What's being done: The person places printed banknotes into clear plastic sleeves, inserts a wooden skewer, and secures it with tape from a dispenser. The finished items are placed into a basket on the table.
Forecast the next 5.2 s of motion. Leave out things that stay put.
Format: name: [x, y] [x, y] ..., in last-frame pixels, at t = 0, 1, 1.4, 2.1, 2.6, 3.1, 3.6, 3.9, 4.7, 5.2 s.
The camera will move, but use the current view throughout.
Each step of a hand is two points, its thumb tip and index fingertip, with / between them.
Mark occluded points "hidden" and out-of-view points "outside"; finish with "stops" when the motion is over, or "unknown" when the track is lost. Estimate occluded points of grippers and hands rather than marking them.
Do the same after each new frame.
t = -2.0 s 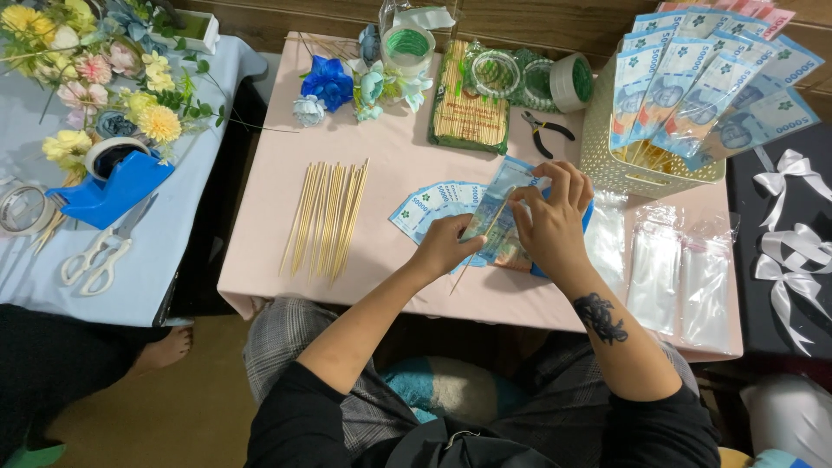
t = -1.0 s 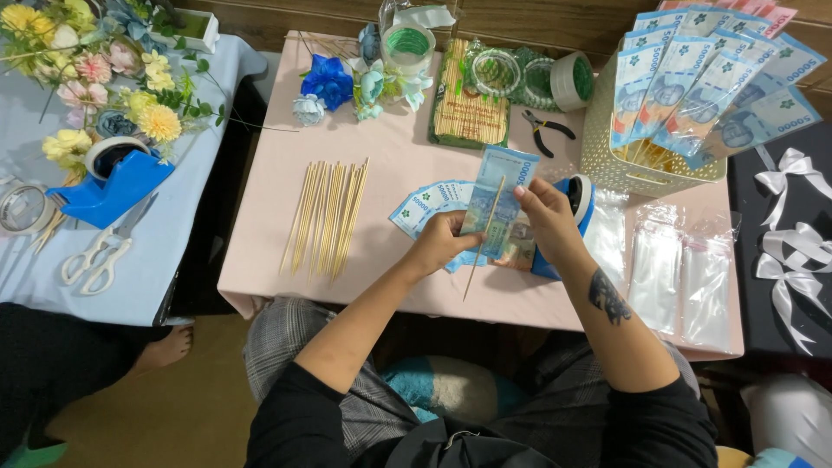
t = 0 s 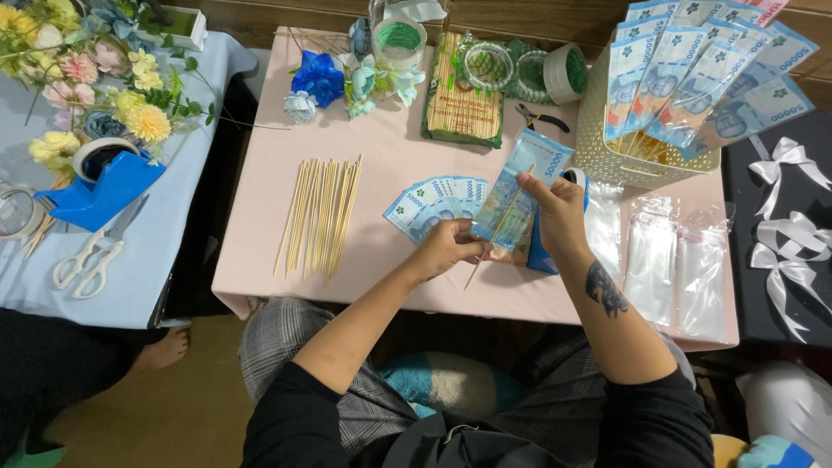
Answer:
sleeved blue banknote on a wooden skewer: [523, 190] [503, 172] [502, 172] [503, 172] [505, 170] [504, 169] [511, 174] [513, 176] [511, 170] [502, 163]
left hand: [494, 249]/[491, 238] [481, 236]/[480, 227] [480, 236]/[480, 226] [481, 235]/[481, 226] [482, 233]/[481, 224] [479, 230]/[479, 224] [477, 232]/[481, 220] [477, 234]/[482, 223] [484, 233]/[488, 225] [480, 228]/[482, 221]
right hand: [509, 173]/[514, 188] [570, 256]/[568, 251] [575, 250]/[571, 254] [572, 267]/[571, 275] [569, 267]/[571, 275] [521, 272]/[519, 270] [506, 199]/[509, 205] [504, 198]/[509, 205] [502, 194]/[508, 181] [505, 198]/[506, 202]

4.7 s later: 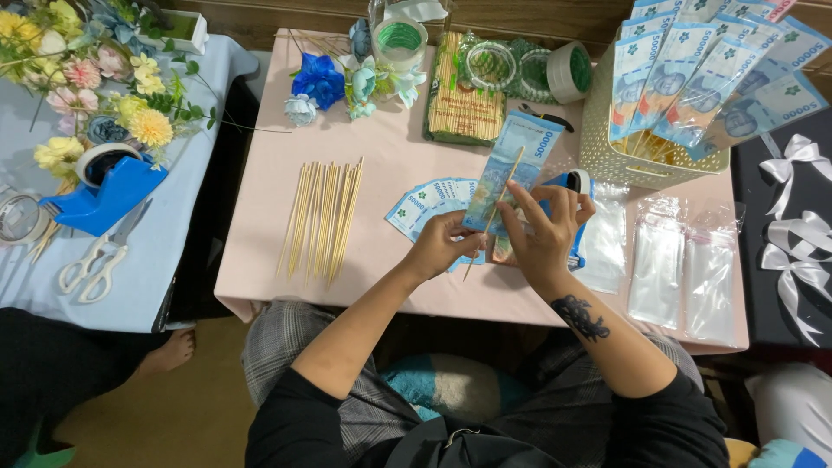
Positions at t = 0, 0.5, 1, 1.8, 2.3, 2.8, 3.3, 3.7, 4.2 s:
sleeved blue banknote on a wooden skewer: [512, 173] [504, 166] [511, 171] [504, 170] [512, 177] [520, 164] [525, 167] [531, 177] [532, 180]
left hand: [485, 237]/[490, 229] [481, 232]/[483, 224] [485, 238]/[488, 226] [481, 235]/[482, 226] [488, 239]/[486, 229] [477, 241]/[478, 238] [485, 247]/[482, 241] [483, 254]/[482, 248] [483, 252]/[483, 248]
right hand: [503, 198]/[509, 185] [506, 202]/[508, 206] [502, 203]/[504, 210] [515, 184]/[505, 199] [474, 206]/[481, 222] [568, 171]/[524, 169] [527, 171]/[531, 168] [543, 165]/[547, 169] [539, 169]/[546, 166]

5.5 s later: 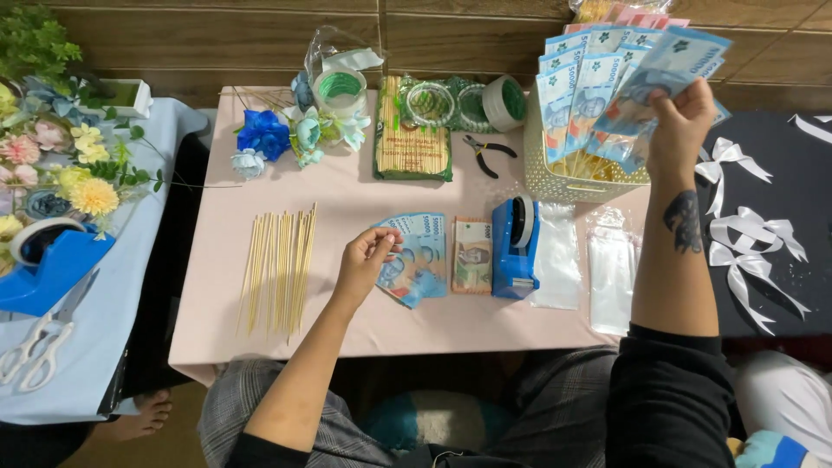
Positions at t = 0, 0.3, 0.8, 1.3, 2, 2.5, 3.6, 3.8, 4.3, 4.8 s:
sleeved blue banknote on a wooden skewer: [654, 97] [602, 103] [579, 110] [573, 112] [575, 112] [586, 107] stops
clear plastic sleeve: hidden hidden hidden hidden hidden hidden [565, 256] [566, 256] [565, 244] [592, 212]
left hand: [391, 237]/[400, 237] [392, 235]/[402, 236] [389, 240]/[400, 234] [388, 241]/[402, 233] [385, 239]/[399, 230] [384, 240]/[398, 231] [367, 230]/[380, 219] stops
right hand: [654, 92]/[665, 77] [604, 108]/[602, 86] [585, 121]/[578, 99] [582, 124]/[575, 106] [579, 124]/[586, 123] [601, 122]/[608, 123] [567, 224]/[585, 219] [563, 226]/[581, 219] [583, 217]/[586, 213] [613, 183]/[612, 179]

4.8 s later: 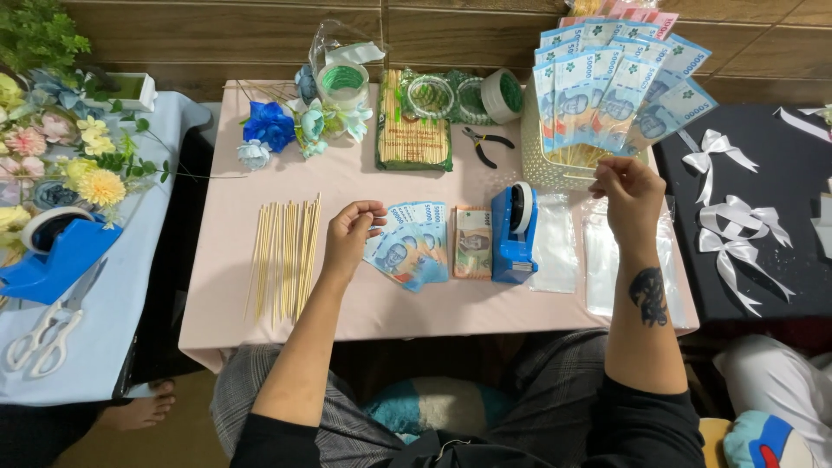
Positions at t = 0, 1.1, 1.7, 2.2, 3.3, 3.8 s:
clear plastic sleeve: [582, 195] [439, 238] [436, 245] [436, 239] [436, 253] [423, 225]
left hand: [370, 217]/[382, 207] [417, 231]/[419, 229] [411, 231]/[413, 227] [414, 235]/[411, 236] [421, 258]/[415, 248] [403, 233]/[412, 202]
right hand: [601, 167]/[601, 164] [474, 218]/[465, 221] [466, 242]/[462, 235] [466, 230]/[466, 230] [472, 232]/[468, 226] [482, 212]/[482, 209]

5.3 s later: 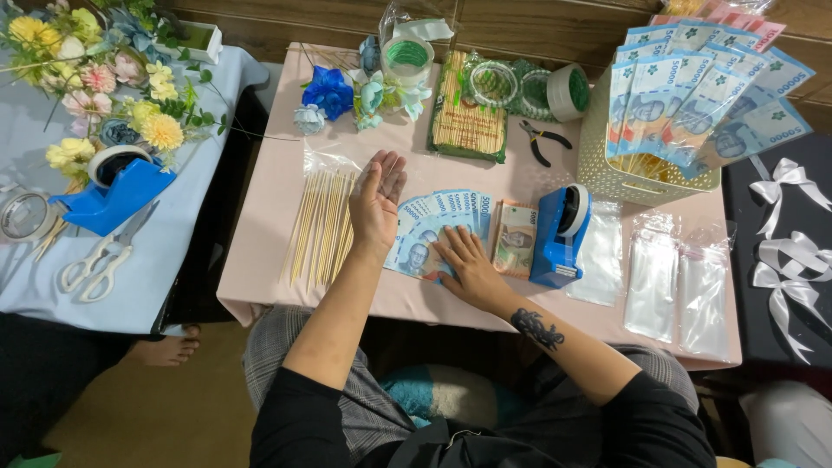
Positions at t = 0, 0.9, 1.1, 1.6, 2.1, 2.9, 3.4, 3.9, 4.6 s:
clear plastic sleeve: [345, 175] [343, 174] [342, 174] [346, 168] [346, 169] [349, 169] [350, 169] [365, 167] [398, 185]
blue 50000 banknote: [419, 252] [415, 257] [418, 255] [423, 247] [431, 243] [454, 219] [466, 194] [440, 236] [464, 231]
left hand: [374, 164]/[382, 150] [373, 165]/[380, 151] [372, 164]/[378, 151] [372, 164]/[370, 151] [369, 162]/[369, 155] [379, 164]/[374, 156] [393, 167]/[382, 161] [384, 165]/[383, 163] [438, 195]/[442, 195]
right hand: [438, 275]/[434, 244] [424, 287]/[431, 250] [425, 282]/[437, 249] [452, 256]/[447, 251] [450, 246]/[450, 250] [481, 221]/[478, 218] [491, 207]/[488, 203] [471, 234]/[467, 229] [477, 222]/[476, 220]

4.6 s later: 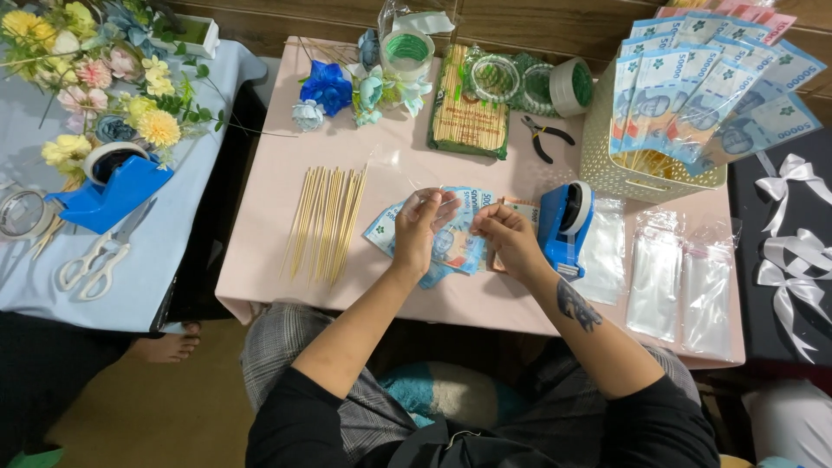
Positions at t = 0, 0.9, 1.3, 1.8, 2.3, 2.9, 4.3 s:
clear plastic sleeve: [398, 182] [361, 177] [347, 160] [350, 165] [353, 167] [352, 169] [363, 172]
blue 50000 banknote: [464, 230] [439, 238] [438, 236] [462, 199] [446, 211] [441, 214] [449, 228]
left hand: [438, 193]/[442, 193] [391, 165]/[396, 163] [368, 157]/[372, 154] [361, 159]/[366, 156] [367, 160]/[371, 156] [368, 162]/[371, 158] [390, 169]/[395, 164]
right hand: [478, 220]/[477, 218] [460, 246]/[461, 226] [468, 242]/[467, 237] [482, 205]/[481, 199] [478, 222]/[475, 217] [477, 227]/[472, 222] [471, 234]/[462, 211]

